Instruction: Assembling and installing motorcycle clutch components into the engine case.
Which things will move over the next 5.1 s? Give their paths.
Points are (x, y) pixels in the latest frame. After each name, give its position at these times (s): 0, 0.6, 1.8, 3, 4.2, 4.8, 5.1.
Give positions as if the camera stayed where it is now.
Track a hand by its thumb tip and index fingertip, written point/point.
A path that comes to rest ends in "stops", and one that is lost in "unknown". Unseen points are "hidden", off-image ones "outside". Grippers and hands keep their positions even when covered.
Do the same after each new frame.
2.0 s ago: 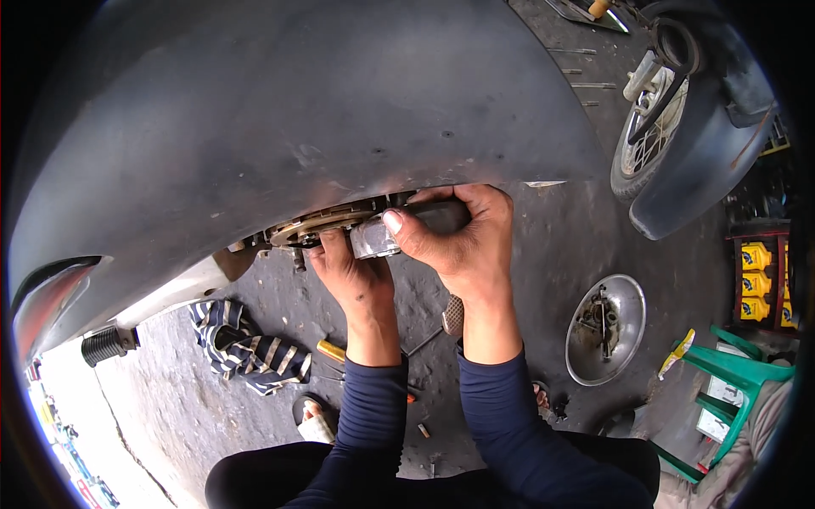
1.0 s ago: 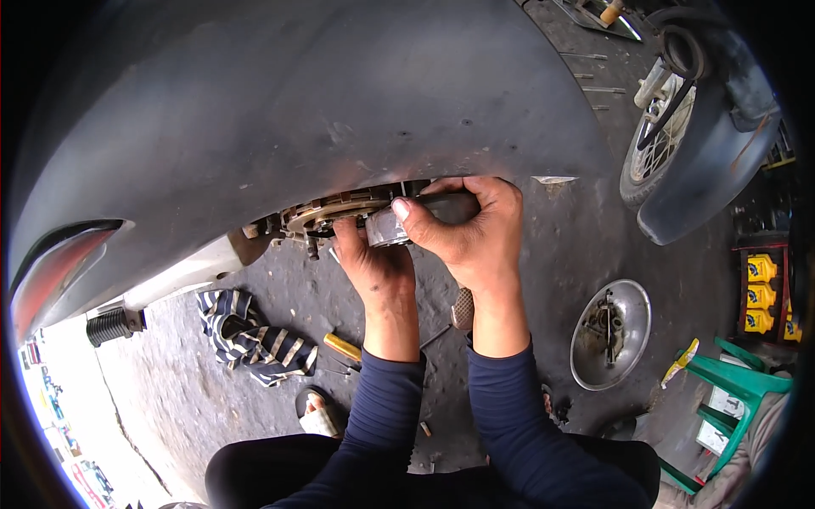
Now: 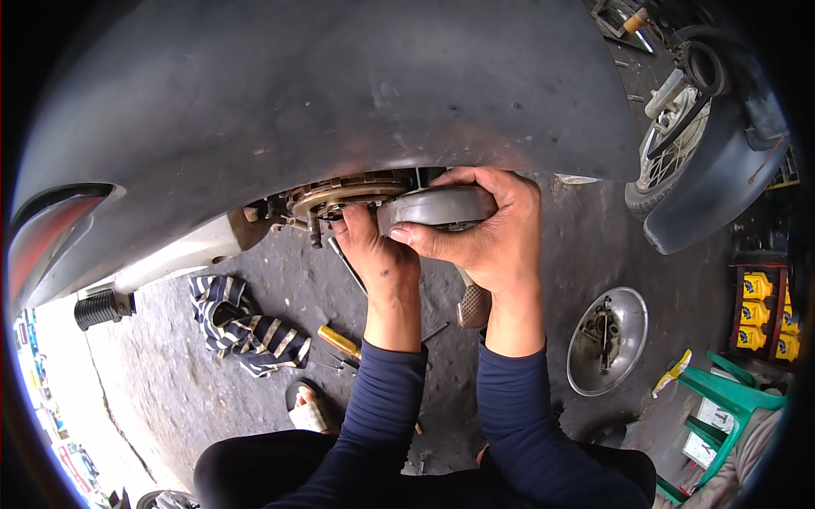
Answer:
bronze clutch basket with plates: (346, 197) (350, 190) (350, 191) (340, 185) (354, 185) (348, 171) (350, 185)
left hand: (339, 196)/(356, 168) (351, 198)/(353, 172) (384, 227)/(371, 212) (359, 209)/(317, 162) (260, 157)/(284, 138) (370, 189)/(317, 139) (374, 201)/(320, 148)
right hand: (403, 228)/(438, 184) (404, 224)/(440, 180) (406, 225)/(440, 186) (392, 228)/(429, 183) (394, 222)/(431, 185) (412, 209)/(441, 184) (413, 214)/(446, 187)

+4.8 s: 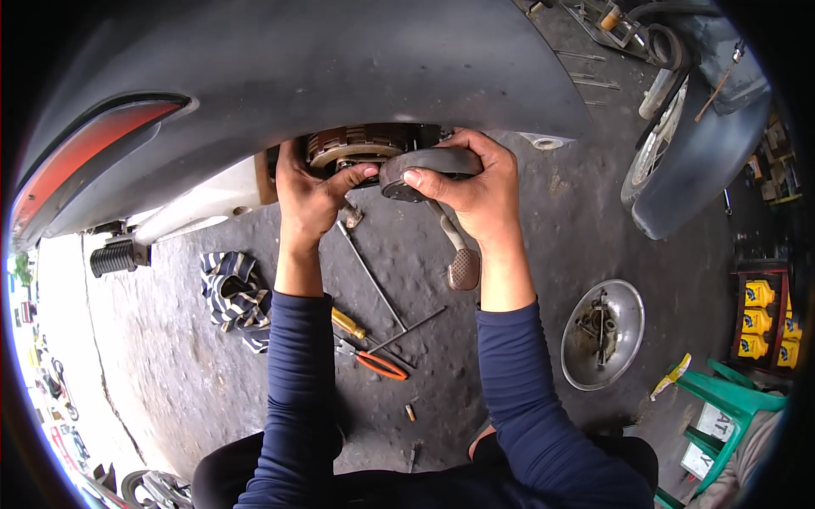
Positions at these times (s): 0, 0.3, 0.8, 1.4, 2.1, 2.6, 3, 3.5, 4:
bronze clutch basket with plates: (357, 150) (357, 162) (354, 158) (360, 155) (363, 156) (363, 166) (363, 169) (350, 165) (354, 166)
left hand: (374, 165)/(332, 122) (377, 175)/(334, 130) (366, 194)/(350, 175) (367, 176)/(354, 149) (366, 169)/(353, 147) (374, 180)/(352, 156) (363, 181)/(360, 159) (350, 181)/(364, 152) (356, 183)/(362, 155)
right hand: (407, 176)/(433, 161) (407, 181)/(438, 163) (408, 177)/(436, 159) (412, 179)/(441, 158) (419, 187)/(445, 162) (405, 194)/(438, 168) (399, 190)/(431, 160) stops

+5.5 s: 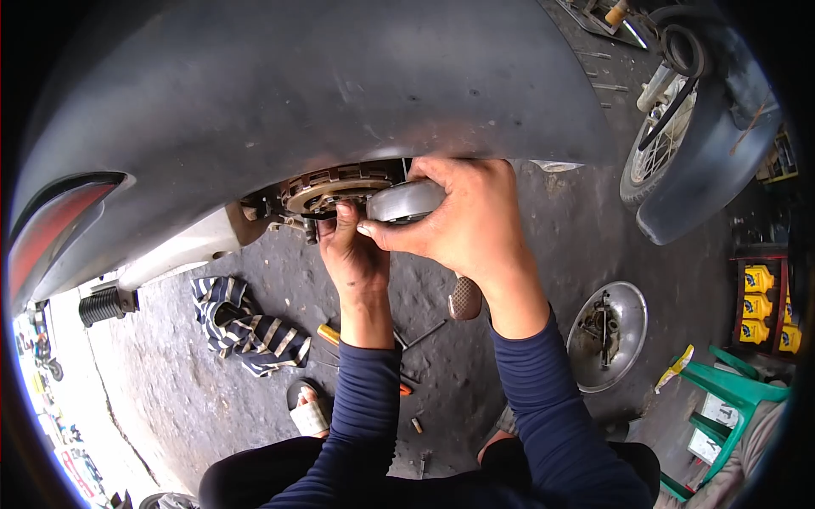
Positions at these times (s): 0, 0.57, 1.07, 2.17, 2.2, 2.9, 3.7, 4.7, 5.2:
grey metal clutch drum: (406, 202) (421, 201) (422, 197) (420, 197) (420, 196) (409, 202) (421, 197) stops
left hand: (342, 206)/(337, 176) (329, 208)/(339, 174) (342, 195)/(303, 149) (339, 198)/(303, 150) (338, 198)/(303, 149) (334, 208)/(299, 159) (341, 191)/(291, 148) (332, 238)/(273, 235) (346, 195)/(345, 165)
right hand: (386, 216)/(415, 183) (388, 217)/(423, 181) (398, 213)/(429, 180) (390, 221)/(422, 184) (391, 220)/(423, 184) (375, 223)/(416, 183) (386, 223)/(424, 180) (435, 199)/(448, 176) (392, 201)/(412, 170)

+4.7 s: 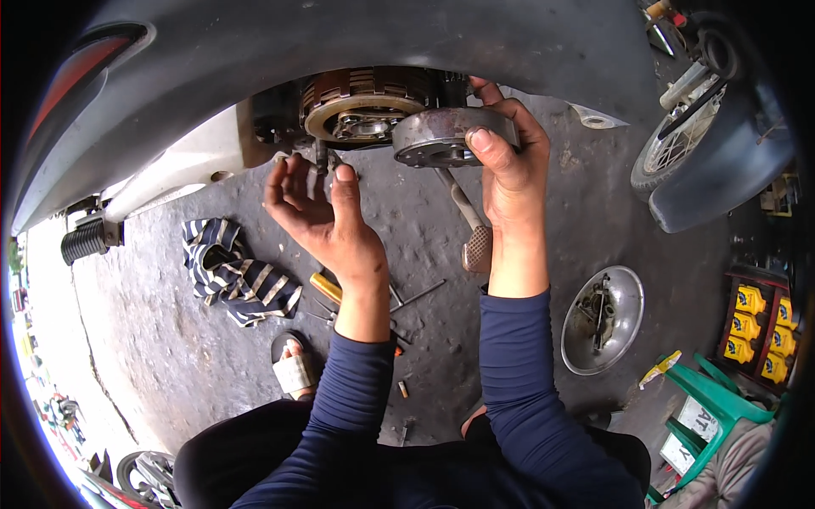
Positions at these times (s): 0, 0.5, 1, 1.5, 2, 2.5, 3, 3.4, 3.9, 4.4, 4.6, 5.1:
grey metal clutch drum: (452, 136) (446, 137) (451, 136) (451, 140) (453, 139) (455, 140) (455, 140) (460, 141) (451, 138) (469, 133) (460, 129) (472, 130)
bronze clutch basket with plates: (364, 108) (369, 114) (369, 118) (361, 126) (364, 125) (366, 125) (368, 125) (388, 119) (390, 102) (404, 100) (394, 96) (403, 97)
left hand: (344, 168)/(278, 162) (364, 126)/(365, 100) (379, 120)/(364, 100) (358, 126)/(367, 105) (359, 123)/(368, 102) (364, 122)/(369, 101) (365, 125)/(369, 104) (391, 122)/(380, 103) (396, 114)/(386, 96) (409, 109)/(402, 93) (400, 106)/(393, 92) (412, 108)/(402, 91)
right hand: (467, 133)/(480, 116) (420, 131)/(443, 105) (431, 133)/(457, 111) (423, 157)/(462, 116) (423, 151)/(466, 106) (425, 150)/(467, 106) (434, 150)/(468, 115) (450, 145)/(478, 114) (499, 101)/(484, 85) (504, 99)/(489, 83) (494, 91)/(484, 78) (514, 95)/(498, 81)

